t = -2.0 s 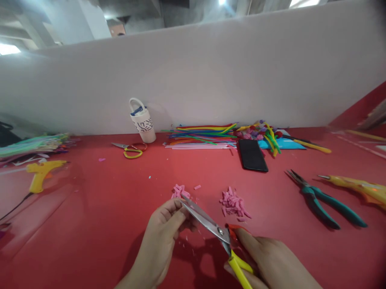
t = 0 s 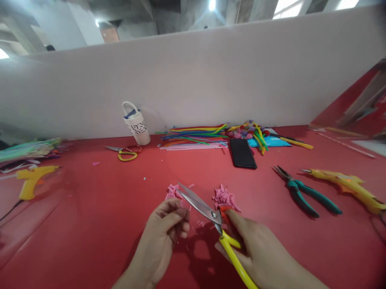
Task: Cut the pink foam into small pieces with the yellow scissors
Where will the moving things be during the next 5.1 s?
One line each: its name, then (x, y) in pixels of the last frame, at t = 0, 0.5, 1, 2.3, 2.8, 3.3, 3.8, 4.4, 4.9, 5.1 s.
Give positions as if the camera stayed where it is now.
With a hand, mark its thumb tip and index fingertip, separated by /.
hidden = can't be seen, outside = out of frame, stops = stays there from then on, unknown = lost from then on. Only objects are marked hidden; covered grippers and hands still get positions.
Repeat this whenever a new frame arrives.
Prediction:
large yellow and red scissors: (217, 218) (214, 225) (214, 226) (214, 228) (217, 224) (224, 214) (220, 215) (214, 220) (212, 227) (212, 227)
small pink foam piece: (183, 206) (176, 199) (176, 200) (175, 200) (176, 200) (213, 236) (216, 236) (176, 198) stops
left hand: (186, 210)/(182, 210) (179, 205)/(180, 202) (179, 206)/(181, 204) (178, 205)/(180, 202) (179, 205)/(179, 206) (213, 244)/(214, 239) (216, 242)/(219, 242) (179, 203)/(182, 202) (179, 205)/(182, 206) (180, 207)/(183, 209)
right hand: (221, 240)/(229, 237) (218, 245)/(227, 240) (217, 245)/(226, 240) (216, 248)/(229, 247) (219, 245)/(234, 247) (214, 233)/(217, 236) (216, 235)/(226, 239) (219, 240)/(227, 237) (216, 246)/(226, 243) (216, 246)/(226, 244)

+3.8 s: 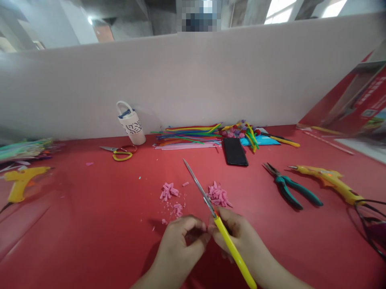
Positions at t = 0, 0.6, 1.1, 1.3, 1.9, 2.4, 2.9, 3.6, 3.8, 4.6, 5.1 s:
large yellow and red scissors: (212, 210) (207, 215) (205, 222) (205, 221) (206, 222) (211, 219) (216, 208) (207, 216) (205, 217) (205, 219) (205, 220)
small pink foam piece: (208, 230) (170, 195) (169, 197) (169, 197) (169, 198) (172, 199) (210, 237) (175, 199) (169, 197) stops
left hand: (209, 235)/(211, 235) (173, 199)/(175, 199) (173, 201)/(176, 202) (174, 203)/(177, 205) (173, 202)/(175, 204) (176, 203)/(177, 204) (211, 242)/(213, 242) (178, 205)/(177, 203) (173, 202)/(174, 199) stops
right hand: (209, 229)/(218, 232) (211, 234)/(219, 230) (209, 240)/(218, 236) (208, 239)/(218, 237) (209, 240)/(219, 239) (211, 235)/(223, 239) (208, 231)/(213, 233) (209, 242)/(219, 234) (208, 241)/(219, 233) (209, 236)/(220, 234) (207, 237)/(219, 235)

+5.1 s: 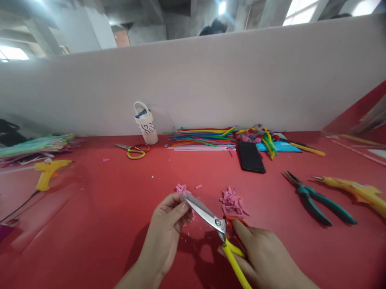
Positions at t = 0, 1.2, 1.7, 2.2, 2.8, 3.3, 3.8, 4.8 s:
large yellow and red scissors: (220, 226) (221, 227) (222, 226) (236, 208) (236, 207) (232, 212) (220, 223) (220, 228)
small pink foam piece: (185, 198) (185, 199) (185, 199) (221, 233) (224, 237) (226, 241) (187, 200) (185, 200)
left hand: (188, 204)/(188, 202) (188, 205)/(190, 202) (187, 204)/(189, 202) (224, 240)/(223, 242) (225, 244)/(224, 247) (228, 246)/(225, 245) (191, 204)/(192, 203) (190, 206)/(192, 207)
right hand: (223, 244)/(235, 243) (223, 247)/(237, 248) (227, 246)/(240, 248) (226, 227)/(225, 229) (227, 224)/(227, 230) (226, 234)/(233, 240) (226, 244)/(235, 243) (227, 250)/(234, 247)

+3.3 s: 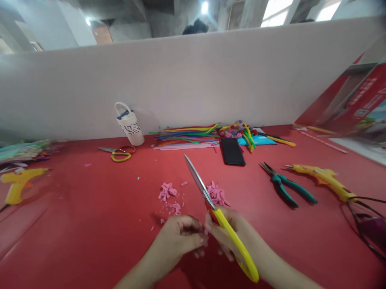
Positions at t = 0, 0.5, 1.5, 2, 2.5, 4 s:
large yellow and red scissors: (212, 205) (202, 216) (202, 221) (203, 222) (208, 218) (232, 177)
small pink foam piece: (206, 232) (168, 198) (166, 198) (166, 198) (174, 203) hidden
left hand: (207, 236)/(205, 236) (172, 201)/(173, 200) (171, 203)/(172, 204) (170, 205)/(172, 203) (175, 206)/(175, 207) (179, 200)/(181, 207)
right hand: (206, 226)/(212, 230) (207, 236)/(215, 233) (208, 240)/(215, 237) (208, 240)/(216, 240) (205, 234)/(216, 240) (225, 191)/(235, 200)

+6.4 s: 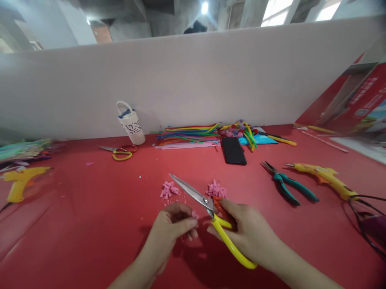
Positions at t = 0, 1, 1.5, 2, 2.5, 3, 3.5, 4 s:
large yellow and red scissors: (209, 205) (206, 215) (210, 216) (206, 218) stops
small pink foam piece: (195, 216) (169, 196) (171, 196) (168, 197) stops
left hand: (197, 220)/(193, 217) (174, 204)/(172, 200) (173, 202)/(171, 202) (172, 202)/(171, 199) stops
right hand: (211, 225)/(223, 224) (214, 231)/(220, 223) (211, 234)/(221, 229) (209, 234)/(219, 230) (208, 236)/(218, 230) (207, 237)/(219, 232) (208, 235)/(221, 233) (212, 233)/(225, 235)

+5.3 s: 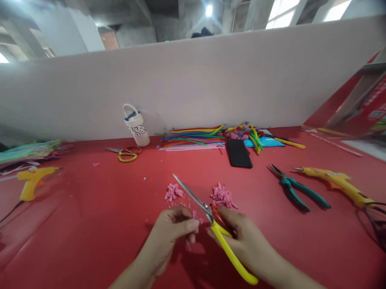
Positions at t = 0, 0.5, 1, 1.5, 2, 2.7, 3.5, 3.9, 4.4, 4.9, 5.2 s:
large yellow and red scissors: (209, 214) (212, 216) (209, 217) (209, 221) (209, 221) (210, 220) (218, 205) (215, 213) (207, 219) stops
small pink foam piece: (195, 215) (211, 233) (175, 197) (172, 199) (172, 199) (171, 199) (213, 231) (194, 211) (171, 198) stops
left hand: (200, 222)/(195, 223) (218, 240)/(211, 239) (179, 201)/(181, 203) (176, 203)/(177, 199) (175, 203)/(177, 200) (175, 203)/(177, 200) (214, 236)/(212, 236) (197, 217)/(194, 216) (174, 201)/(175, 199) stops
right hand: (214, 230)/(225, 232) (214, 236)/(224, 237) (211, 240)/(222, 233) (213, 239)/(220, 232) (213, 239)/(221, 233) (216, 236)/(228, 237) (212, 228)/(220, 232) (211, 231)/(228, 232) (210, 239)/(220, 233) stops

